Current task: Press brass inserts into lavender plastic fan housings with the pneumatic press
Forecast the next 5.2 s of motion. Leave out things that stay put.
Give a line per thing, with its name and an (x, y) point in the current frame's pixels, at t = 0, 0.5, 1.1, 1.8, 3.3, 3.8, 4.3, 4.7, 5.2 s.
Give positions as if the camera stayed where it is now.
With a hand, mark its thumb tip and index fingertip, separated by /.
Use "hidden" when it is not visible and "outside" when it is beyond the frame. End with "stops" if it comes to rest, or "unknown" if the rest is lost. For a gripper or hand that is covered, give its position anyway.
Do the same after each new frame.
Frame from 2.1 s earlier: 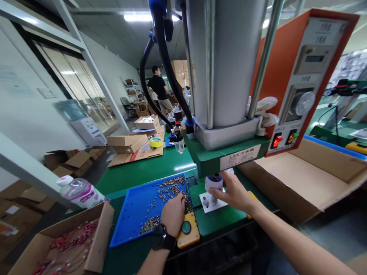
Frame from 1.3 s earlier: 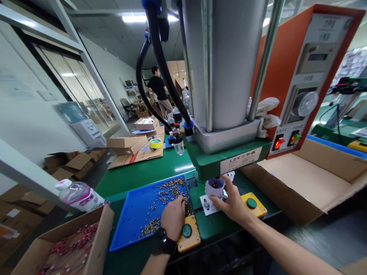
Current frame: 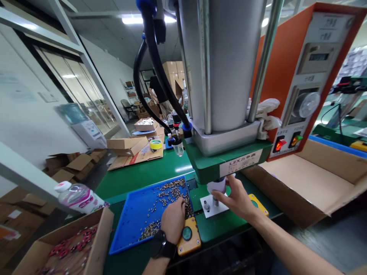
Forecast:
lavender plastic fan housing: (216, 186) (217, 189) (216, 190) (217, 194) (213, 196) (215, 192) (215, 191) (218, 195) (218, 195)
left hand: (182, 203)/(184, 208) (183, 203)/(184, 207) (182, 203)/(184, 208) (182, 205)/(184, 209) (186, 214)/(192, 213) (210, 186)/(209, 184) (215, 186)/(212, 183) (189, 247)/(191, 229) (187, 215)/(186, 211)
right hand: (213, 192)/(215, 181) (215, 196)/(214, 181) (214, 196)/(216, 179) (215, 204)/(215, 184) (233, 201)/(233, 184) (212, 202)/(210, 182) (215, 203)/(213, 181) (252, 214)/(249, 207) (255, 221)/(253, 213)

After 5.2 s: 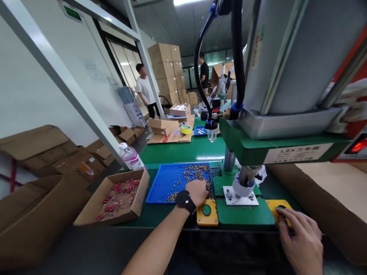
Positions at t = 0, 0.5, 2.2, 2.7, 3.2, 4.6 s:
lavender plastic fan housing: hidden hidden hidden (302, 138) (303, 172) (243, 182)
left hand: (207, 191)/(206, 188) (207, 183)/(207, 187) (205, 177)/(208, 181) unknown
right hand: (279, 219)/(278, 211) (258, 194)/(266, 176) (281, 179)/(280, 172) (311, 131)/(316, 131) (292, 179)/(286, 161) (242, 188)/(246, 169)

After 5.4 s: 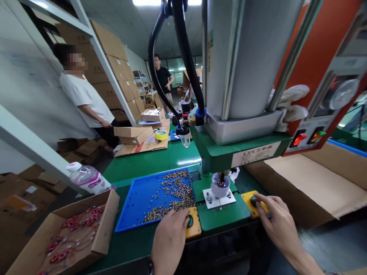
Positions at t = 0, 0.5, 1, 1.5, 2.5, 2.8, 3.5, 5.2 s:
lavender plastic fan housing: (220, 186) (216, 182) (218, 181) (219, 182) (219, 185) (219, 185) (237, 230) hidden
left hand: (184, 216)/(190, 212) (199, 184)/(201, 184) (216, 175)/(215, 173) (220, 178)/(218, 177) (187, 198)/(186, 196) (185, 196)/(188, 196) (189, 195)/(191, 195) unknown
right hand: (257, 204)/(253, 197) (216, 191)/(220, 166) (215, 190)/(217, 167) (214, 190)/(216, 167) (251, 204)/(248, 196) (247, 200)/(243, 192) (231, 237)/(249, 207) (287, 130)/(289, 129)

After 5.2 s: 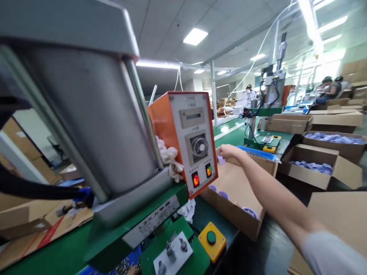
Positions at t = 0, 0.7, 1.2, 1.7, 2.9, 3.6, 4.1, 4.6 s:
lavender plastic fan housing: (221, 159) (218, 182) (214, 214) (171, 250) (174, 255) (173, 256) (173, 256) (171, 253)

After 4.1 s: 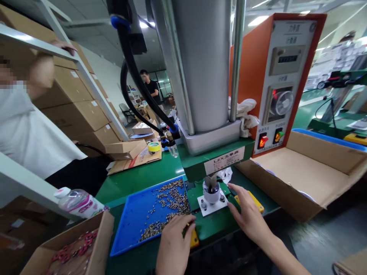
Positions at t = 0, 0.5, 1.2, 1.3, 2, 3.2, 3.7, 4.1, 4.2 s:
left hand: (192, 222)/(197, 220) (203, 186)/(205, 187) (210, 185)/(207, 184) unknown
right hand: (232, 202)/(229, 187) (205, 196)/(207, 177) (206, 197)/(206, 179) (206, 197)/(206, 180) (251, 206)/(247, 201) (268, 155)/(264, 148) (280, 123)/(280, 116) unknown

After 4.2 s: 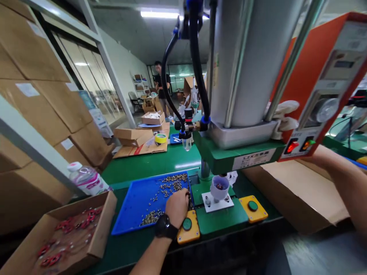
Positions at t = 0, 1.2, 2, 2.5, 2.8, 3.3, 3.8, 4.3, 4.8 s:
lavender plastic fan housing: (220, 187) (224, 183) (226, 226) (227, 247) hidden hidden hidden hidden hidden
lavender plastic fan housing: hidden (246, 194) (246, 194) (246, 194) (246, 194) (238, 189) (246, 195) (246, 194) (244, 190)

